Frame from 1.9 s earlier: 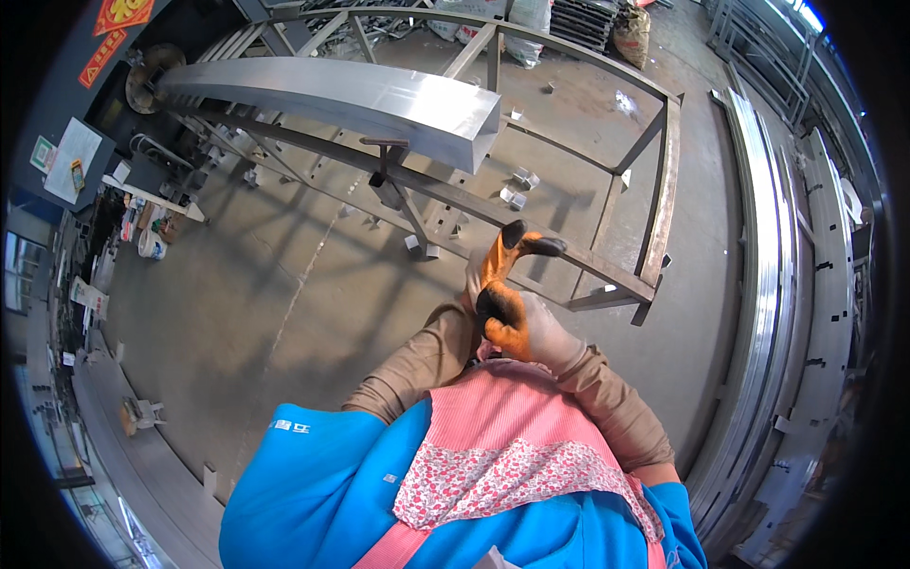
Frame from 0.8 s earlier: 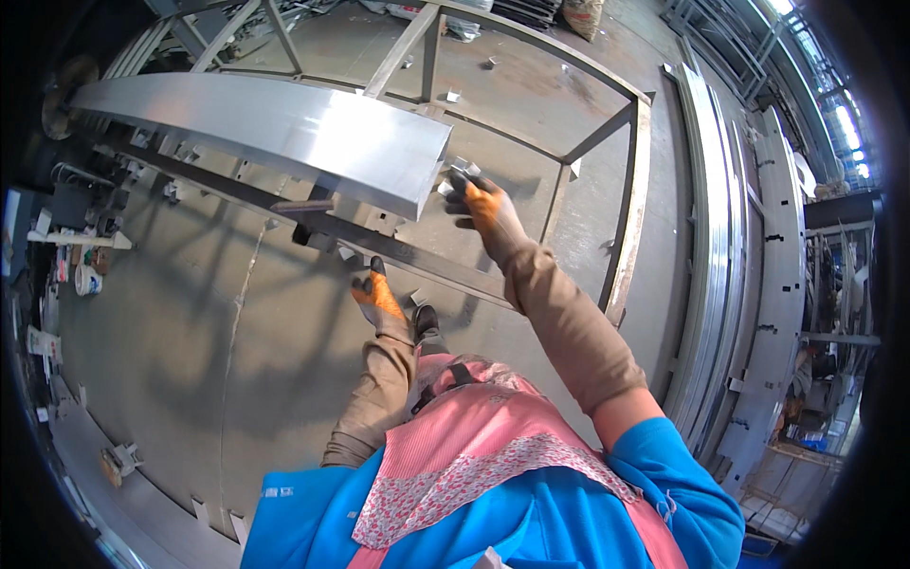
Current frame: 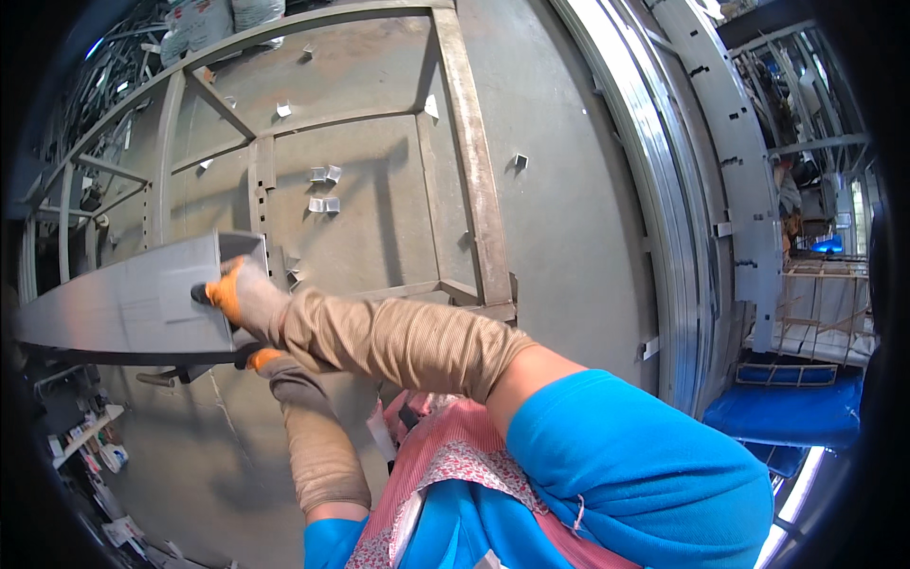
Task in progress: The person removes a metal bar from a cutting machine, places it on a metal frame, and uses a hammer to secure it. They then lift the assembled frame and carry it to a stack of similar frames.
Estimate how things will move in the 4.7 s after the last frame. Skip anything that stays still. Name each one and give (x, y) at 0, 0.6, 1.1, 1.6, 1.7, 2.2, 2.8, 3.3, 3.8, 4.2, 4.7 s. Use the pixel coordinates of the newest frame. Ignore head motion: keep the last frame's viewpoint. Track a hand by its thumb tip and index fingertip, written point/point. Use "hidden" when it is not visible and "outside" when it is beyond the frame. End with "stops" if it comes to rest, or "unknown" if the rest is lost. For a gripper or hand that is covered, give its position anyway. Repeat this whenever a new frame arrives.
long rectangular aluminium tube: (128, 302) (377, 204) (251, 267) (190, 264) (185, 268) (418, 252) (434, 246) stops
metal hammer: (168, 377) (168, 377) (168, 377) (157, 376) (147, 400) (431, 528) (739, 261) (724, 211) (703, 131) (674, 138) (681, 156)
left hand: (257, 325)/(262, 329) (241, 333)/(242, 345) (250, 334)/(245, 364) (159, 368)/(157, 363) (151, 390)/(148, 384) outside (663, 276)/(651, 257) (605, 253)/(592, 271) (595, 256)/(586, 274) (588, 264)/(577, 280) (584, 279)/(573, 290)
right hand: (195, 296)/(204, 290) (587, 182)/(571, 191) (633, 203)/(636, 217) (640, 191)/(640, 202) (638, 191)/(634, 200) (620, 203)/(613, 213) (702, 278)/(680, 274) (702, 199)/(684, 189) (668, 134)/(647, 147) (630, 150)/(619, 163) (629, 171)/(618, 182)

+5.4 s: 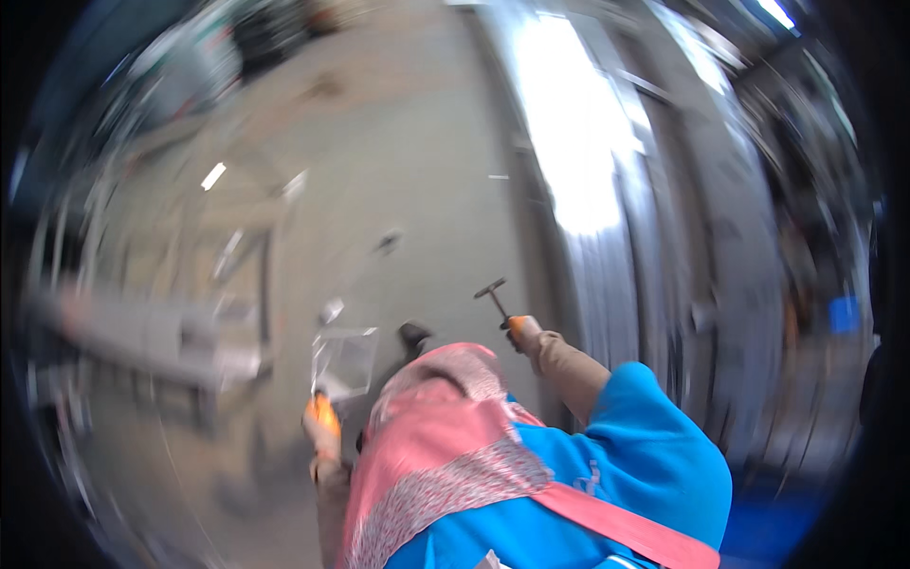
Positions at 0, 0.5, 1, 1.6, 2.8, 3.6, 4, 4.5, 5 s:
metal hammer: (498, 302) (582, 448) (562, 454) (596, 372) (150, 466) (80, 366) (70, 348) stops
aluminium tube end offcut: (344, 361) (353, 402) (793, 243) hidden hidden hidden hidden hidden hidden
left hand: (319, 392)/(326, 402) (329, 388)/(319, 387) (774, 264)/(765, 245) (538, 364)/(533, 371) (186, 484)/(170, 479) (99, 473)/(97, 466) (49, 424)/(44, 411) (28, 366)/(29, 363) (28, 249)/(34, 250)
right hand: (502, 321)/(500, 331) (567, 456)/(560, 460) (548, 460)/(542, 462) (586, 394)/(583, 402) (149, 437)/(153, 432) (77, 359)/(76, 350) (72, 424)/(73, 428) (57, 364)/(56, 367) (82, 325)/(83, 326)

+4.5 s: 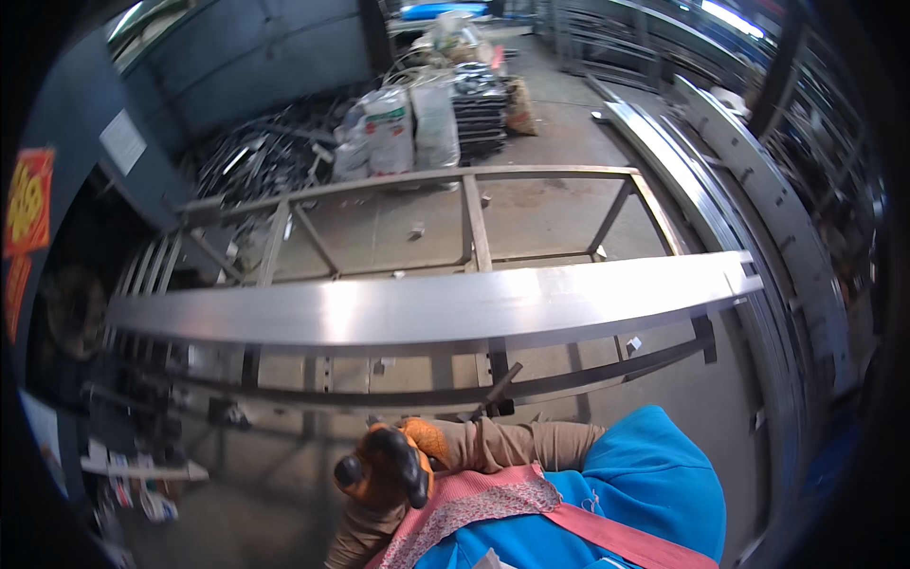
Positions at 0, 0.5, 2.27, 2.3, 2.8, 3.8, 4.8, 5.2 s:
long rectangular aluminium tube: (405, 310) (405, 310) (767, 424) (772, 422) (825, 338) (822, 224) (823, 182) (823, 190)
left hand: (337, 460)/(397, 441) (262, 217)/(285, 226) (563, 371)/(531, 356) (575, 372)/(544, 358) (728, 302)/(711, 294) (787, 206)/(775, 204) (799, 178)/(792, 175) (801, 175)/(795, 172)
right hand: (396, 447)/(384, 456) (401, 382)/(391, 388) (726, 459)/(698, 434) (732, 456)/(705, 431) (791, 394)/(777, 373) unknown

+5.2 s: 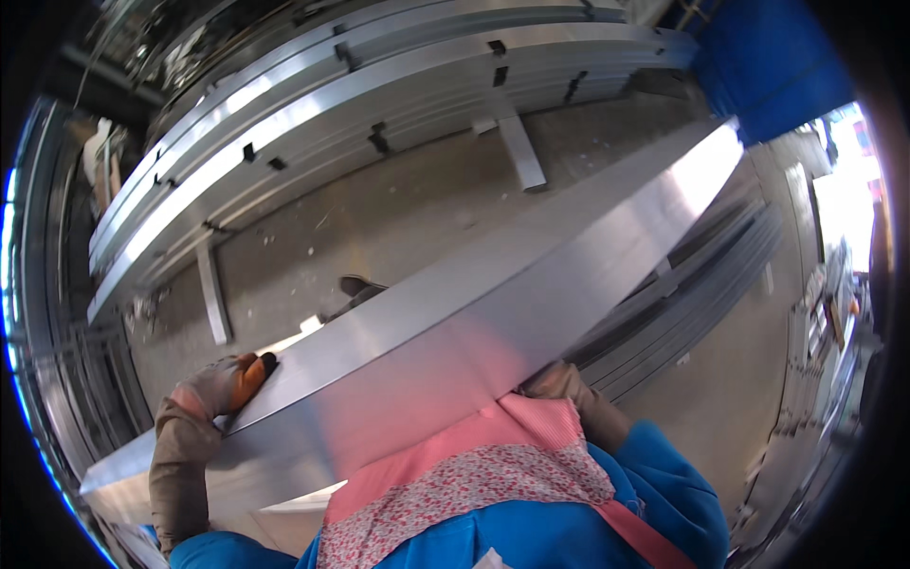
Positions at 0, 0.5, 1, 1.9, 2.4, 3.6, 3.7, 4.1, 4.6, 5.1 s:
long rectangular aluminium tube: (412, 356) (354, 232) (376, 208) (367, 220) (335, 214) (477, 135) stops
left hand: (269, 361)/(262, 368) (226, 233)/(231, 239) (264, 202)/(263, 208) (295, 216)/(296, 215) (232, 236)/(232, 224) (373, 130)/(376, 121) (402, 137)/(405, 131) (514, 195)/(513, 191) (613, 259)/(610, 259) (606, 273)/(601, 273)

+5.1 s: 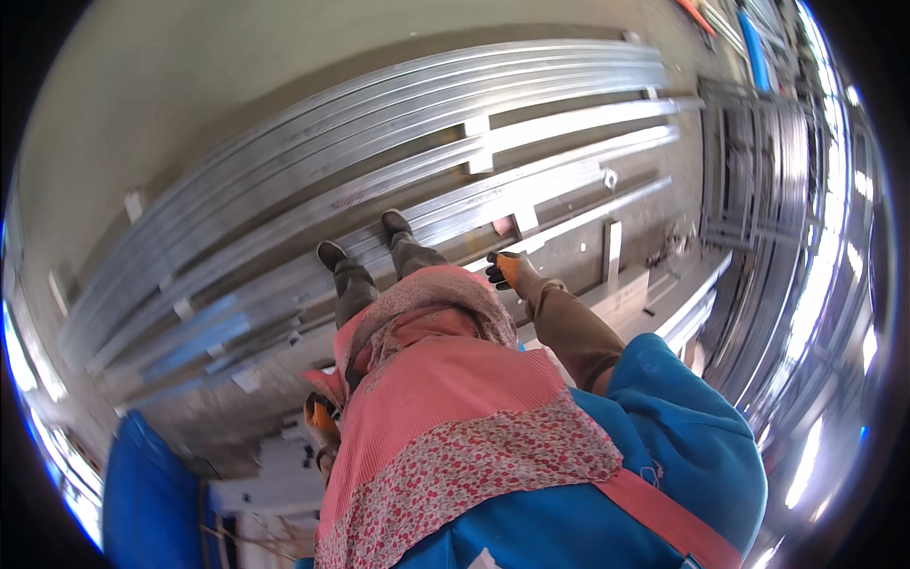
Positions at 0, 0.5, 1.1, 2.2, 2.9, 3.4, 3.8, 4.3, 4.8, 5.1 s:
left hand: (311, 400)/(308, 389) (224, 338)/(224, 331) (228, 305)/(230, 302) (270, 367)/(269, 361) (356, 419)/(352, 412) (371, 444)/(366, 439) (378, 449)/(375, 445) (373, 445)/(370, 441) stops
right hand: (491, 254)/(488, 258) (470, 329)/(465, 332) (464, 351)/(458, 351) (495, 339)/(490, 341) (529, 335)/(524, 335) (514, 349)/(511, 349) (503, 350)/(500, 348) (508, 368)/(506, 367) (510, 354)/(508, 354) (509, 349)/(506, 346)

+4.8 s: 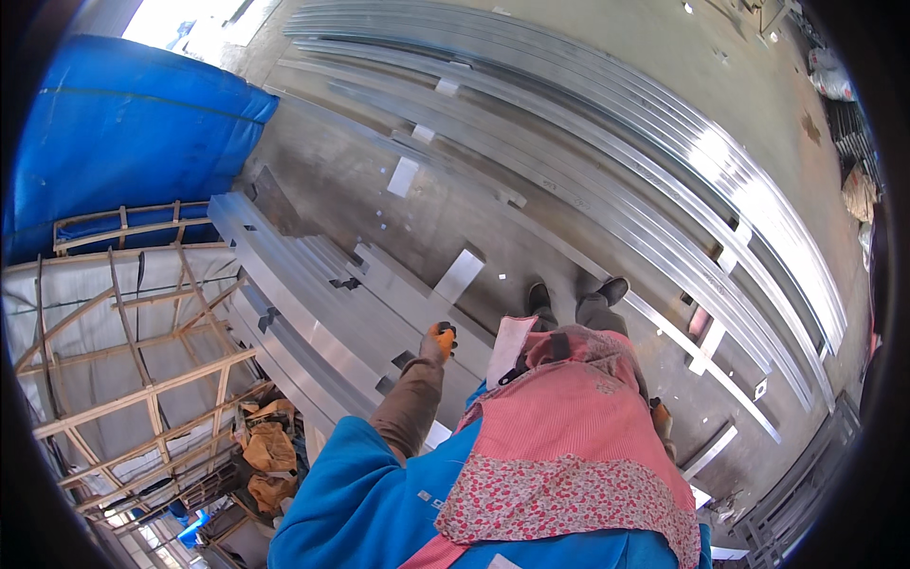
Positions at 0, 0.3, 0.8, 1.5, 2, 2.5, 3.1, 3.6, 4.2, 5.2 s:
left hand: (450, 329)/(450, 324) (455, 323)/(453, 318) (461, 311)/(463, 307) (449, 297)/(451, 297) (470, 265)/(471, 266) (477, 258)/(479, 260) (483, 255)/(484, 257) (476, 266)/(479, 268) (457, 278)/(460, 277) (460, 274)/(463, 271)
right hand: (655, 398)/(648, 400) (669, 384)/(662, 384) (655, 400)/(651, 398) (645, 405)/(639, 406) (639, 407)/(630, 409) (643, 399)/(634, 401) (651, 390)/(641, 393) (657, 382)/(646, 386) (643, 389)/(635, 390) (655, 367)/(648, 367)

